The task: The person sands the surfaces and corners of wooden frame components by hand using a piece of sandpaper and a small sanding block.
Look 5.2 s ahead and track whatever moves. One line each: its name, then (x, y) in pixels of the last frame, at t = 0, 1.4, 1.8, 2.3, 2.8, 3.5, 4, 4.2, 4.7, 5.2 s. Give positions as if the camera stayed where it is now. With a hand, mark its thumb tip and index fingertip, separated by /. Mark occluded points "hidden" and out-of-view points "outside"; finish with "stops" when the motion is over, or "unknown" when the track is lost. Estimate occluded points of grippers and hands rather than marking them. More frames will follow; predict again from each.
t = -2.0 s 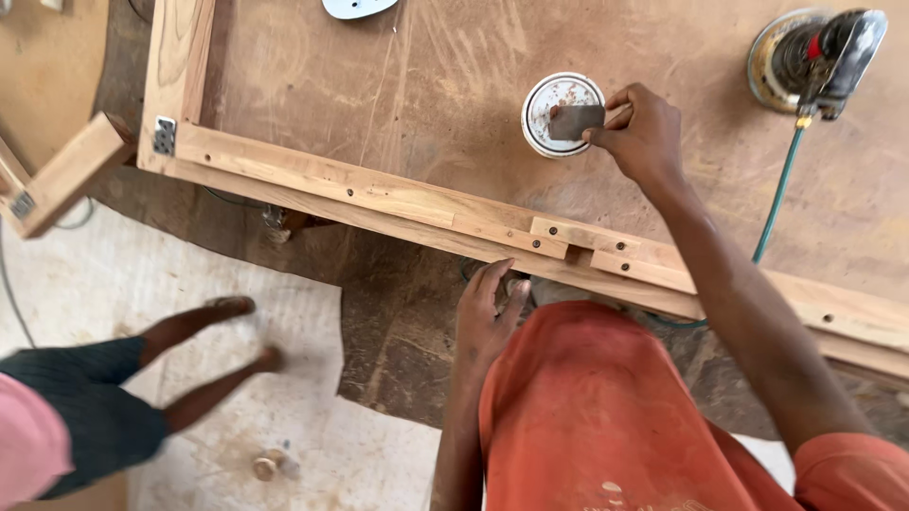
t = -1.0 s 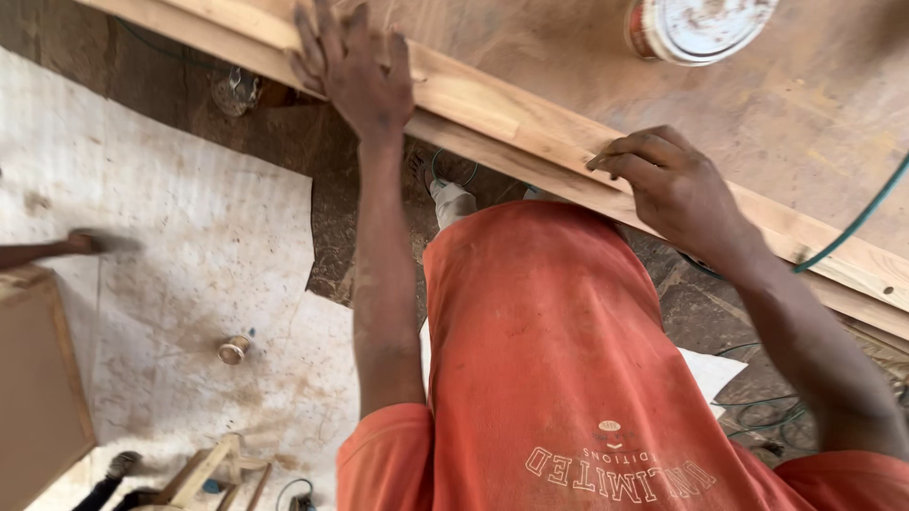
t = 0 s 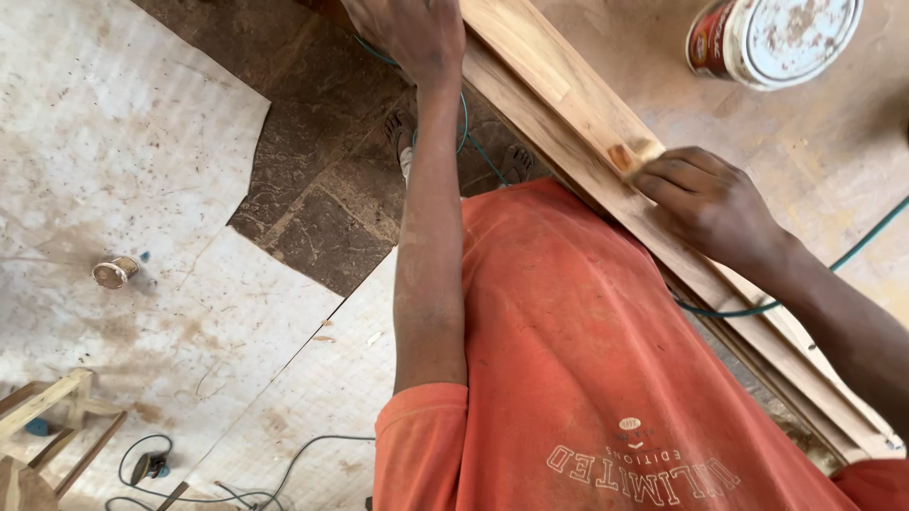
small flat metal scraper blade: (643, 156) (574, 105) (572, 105) (570, 100) (581, 118) (560, 94) outside outside outside outside
left hand: outside outside outside outside outside outside outside (304, 26)/(286, 24) (317, 206)/(333, 206) (278, 165)/(293, 166)
right hand: (652, 205)/(634, 181) (603, 129)/(582, 119) (600, 124)/(570, 119) (582, 114)/(563, 106) (625, 125)/(581, 132) (606, 77)/(569, 98) outside outside outside outside

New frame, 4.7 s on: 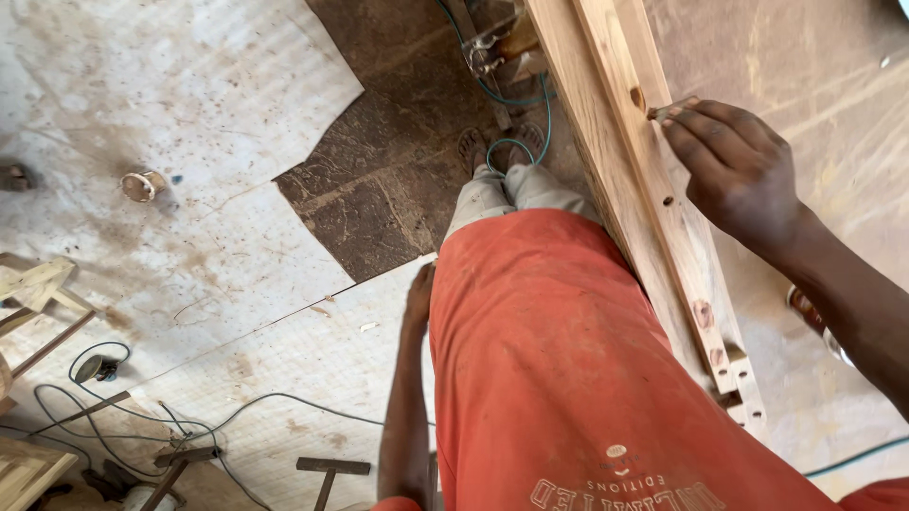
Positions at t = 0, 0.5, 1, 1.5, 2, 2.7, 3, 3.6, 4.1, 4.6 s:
small flat metal scraper blade: (669, 111) (663, 97) (632, 114) (637, 105) (633, 112) (631, 134) (661, 72) (667, 141) (730, 117) (720, 12)
left hand: (435, 262)/(441, 257) (421, 223)/(425, 218) (414, 168)/(414, 165) (423, 166)/(419, 164) (273, 145)/(255, 117) (213, 202)/(212, 168) (213, 226)/(214, 186) (282, 141)/(293, 110) outside outside
right hand: (696, 126)/(670, 125) (691, 144)/(658, 116) (684, 150)/(637, 123) (679, 108)/(636, 105) (668, 118)/(629, 113) (681, 156)/(635, 136) (699, 76)/(656, 73) (693, 146)/(674, 133) (759, 118)/(741, 108) (749, 9)/outside

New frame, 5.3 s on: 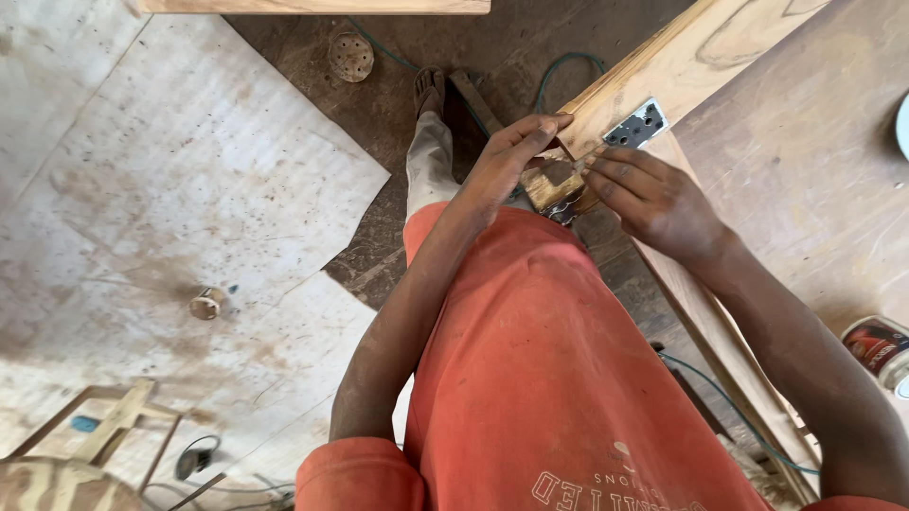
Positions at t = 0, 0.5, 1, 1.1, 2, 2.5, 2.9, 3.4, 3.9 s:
small flat metal scraper blade: (594, 156) (585, 167) (593, 167) (592, 166) (596, 150) (600, 142) (651, 148) (722, 155) outside
left hand: (547, 125)/(571, 124) (544, 140)/(567, 122) (544, 130)/(570, 125) (542, 128)/(568, 125) (545, 101)/(567, 121) (544, 104)/(569, 118) (535, 112)/(560, 120) (539, 111)/(560, 117) (815, 34)/outside
right hand: (613, 187)/(586, 172) (613, 187)/(590, 178) (619, 185)/(590, 179) (629, 193)/(601, 176) (595, 173)/(594, 146) (607, 180)/(604, 150) (576, 221)/(573, 204) (729, 170)/(734, 159) outside

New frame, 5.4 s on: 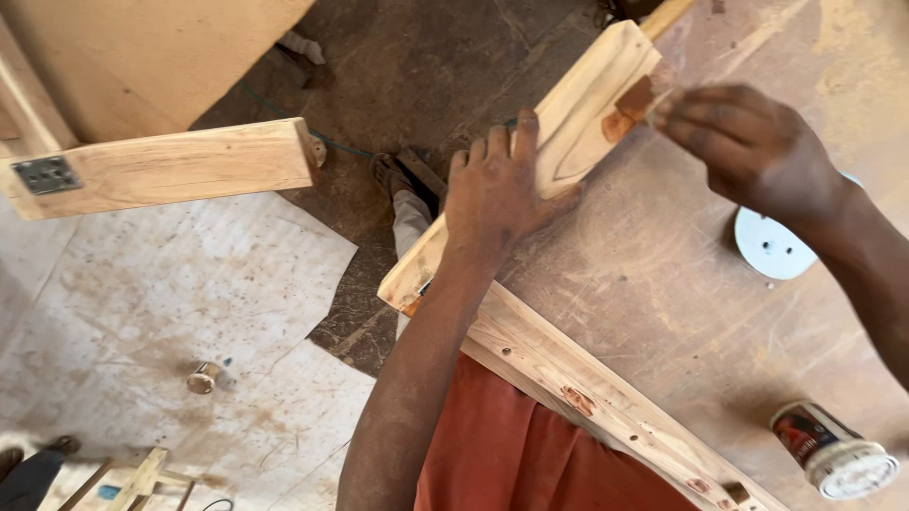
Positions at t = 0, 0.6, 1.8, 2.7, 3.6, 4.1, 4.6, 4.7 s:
small flat metal scraper blade: (652, 104) (638, 89) (639, 53) (685, 69) (691, 16) (707, 50) (639, 52) (619, 50)
right hand: (700, 123)/(660, 123) (670, 91)/(640, 90) (669, 53)/(638, 62) (728, 59)/(719, 60) (726, 5)/(708, 3) (741, 42)/(718, 46) (675, 50)/(655, 55) (676, 49)/(640, 53)

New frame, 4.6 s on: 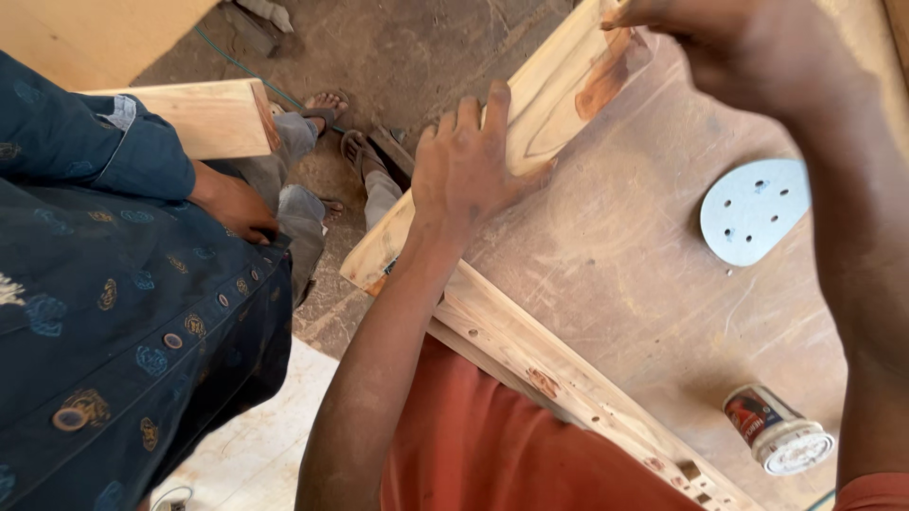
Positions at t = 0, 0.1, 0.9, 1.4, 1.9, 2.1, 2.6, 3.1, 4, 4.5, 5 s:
small flat metal scraper blade: (614, 20) (594, 18) (609, 110) (558, 338) (610, 425) (600, 423) (632, 387) (667, 427) (654, 410) (652, 409) (641, 396)
left hand: (552, 170)/(494, 87) (549, 172)/(494, 87) (548, 170)/(494, 84) (543, 146)/(497, 124) (480, 230)/(463, 205) (552, 410)/(549, 394) (590, 441)/(586, 420) (580, 424)/(574, 406) (577, 326)/(558, 277) (577, 324)/(552, 291) (571, 336)/(541, 299)
right hand: (650, 20)/(630, 24) (651, 19)/(615, 22) (666, 125)/(618, 118) (578, 345)/(568, 333) (624, 435)/(624, 423) (616, 430)/(615, 422) (648, 390)/(649, 384) (680, 431)/(682, 425) (661, 414)/(665, 410) (658, 416)/(661, 413) (644, 402)/(647, 393)

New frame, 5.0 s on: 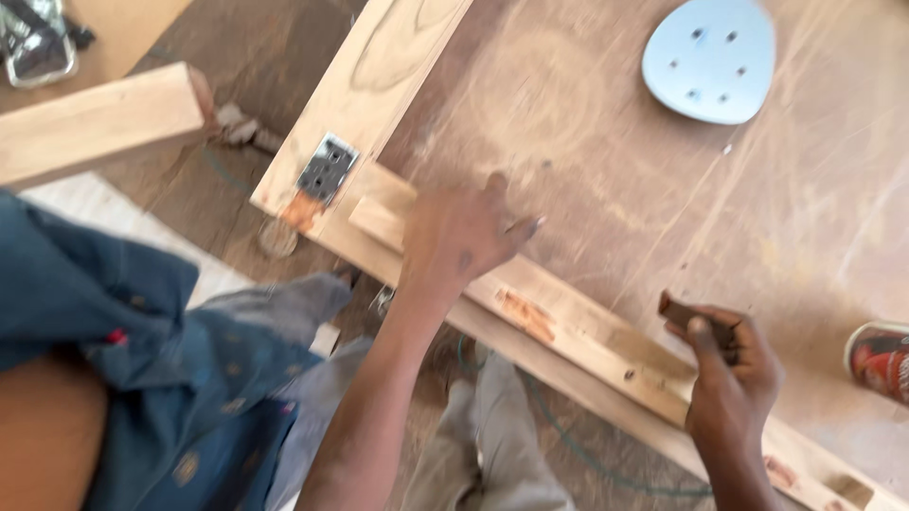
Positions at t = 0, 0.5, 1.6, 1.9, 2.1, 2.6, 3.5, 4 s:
small flat metal scraper blade: (687, 317) (678, 318) (683, 317) (673, 310) (617, 244) (445, 138) (386, 137) (373, 137)
left hand: (538, 221)/(492, 194) (539, 222)/(486, 212) (531, 198)/(486, 195) (518, 192)/(487, 193) (406, 161)/(409, 169) (354, 46)/(339, 87) (343, 35)/(334, 88) (341, 33)/(334, 88)
right hand: (695, 323)/(695, 311) (683, 323)/(680, 311) (686, 321)/(687, 310) (687, 308)/(682, 293) (630, 238)/(629, 215) (452, 123)/(460, 117) (428, 135)/(388, 122) (409, 129)/(375, 119)

